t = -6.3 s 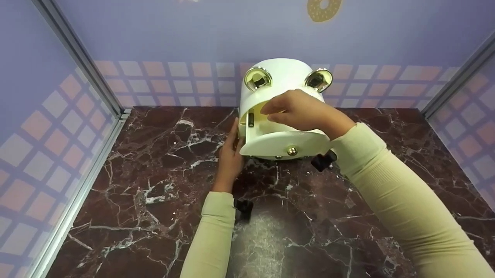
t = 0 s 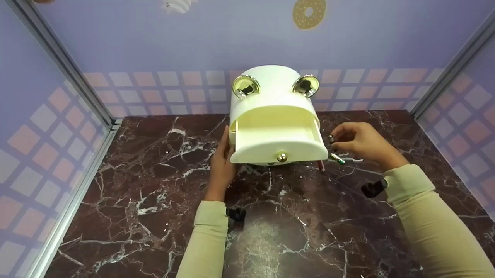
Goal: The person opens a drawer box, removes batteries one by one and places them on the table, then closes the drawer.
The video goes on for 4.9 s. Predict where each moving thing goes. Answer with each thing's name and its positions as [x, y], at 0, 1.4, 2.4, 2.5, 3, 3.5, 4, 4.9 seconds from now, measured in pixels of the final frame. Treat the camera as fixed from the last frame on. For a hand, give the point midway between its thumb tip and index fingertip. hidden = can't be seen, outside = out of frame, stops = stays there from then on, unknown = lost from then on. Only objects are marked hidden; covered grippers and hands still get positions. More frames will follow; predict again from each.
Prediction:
black battery: [332, 140] [331, 158] [330, 164] [330, 164] hidden hidden hidden [333, 169]
right hand: [328, 141] [330, 159] [332, 167] [332, 166] [328, 161] [325, 161] [312, 169] [285, 160]

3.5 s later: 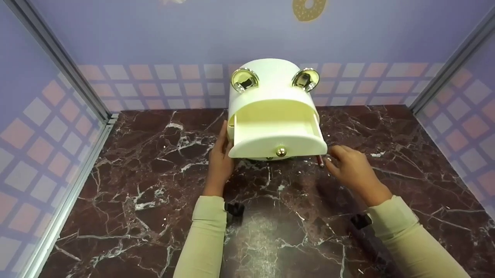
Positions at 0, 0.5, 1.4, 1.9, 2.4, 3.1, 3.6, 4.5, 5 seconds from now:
cream arched drawer with gold knob: [278, 139] [278, 139] [278, 139] [277, 138] [275, 132] [275, 120] [273, 114] stops
left hand: [227, 127] [227, 126] [227, 127] [228, 127] [226, 128] [227, 128] [227, 127] [227, 107] [246, 91]
right hand: [324, 156] [312, 164] [285, 155] [276, 151] [273, 143] [271, 127] [270, 118] stops

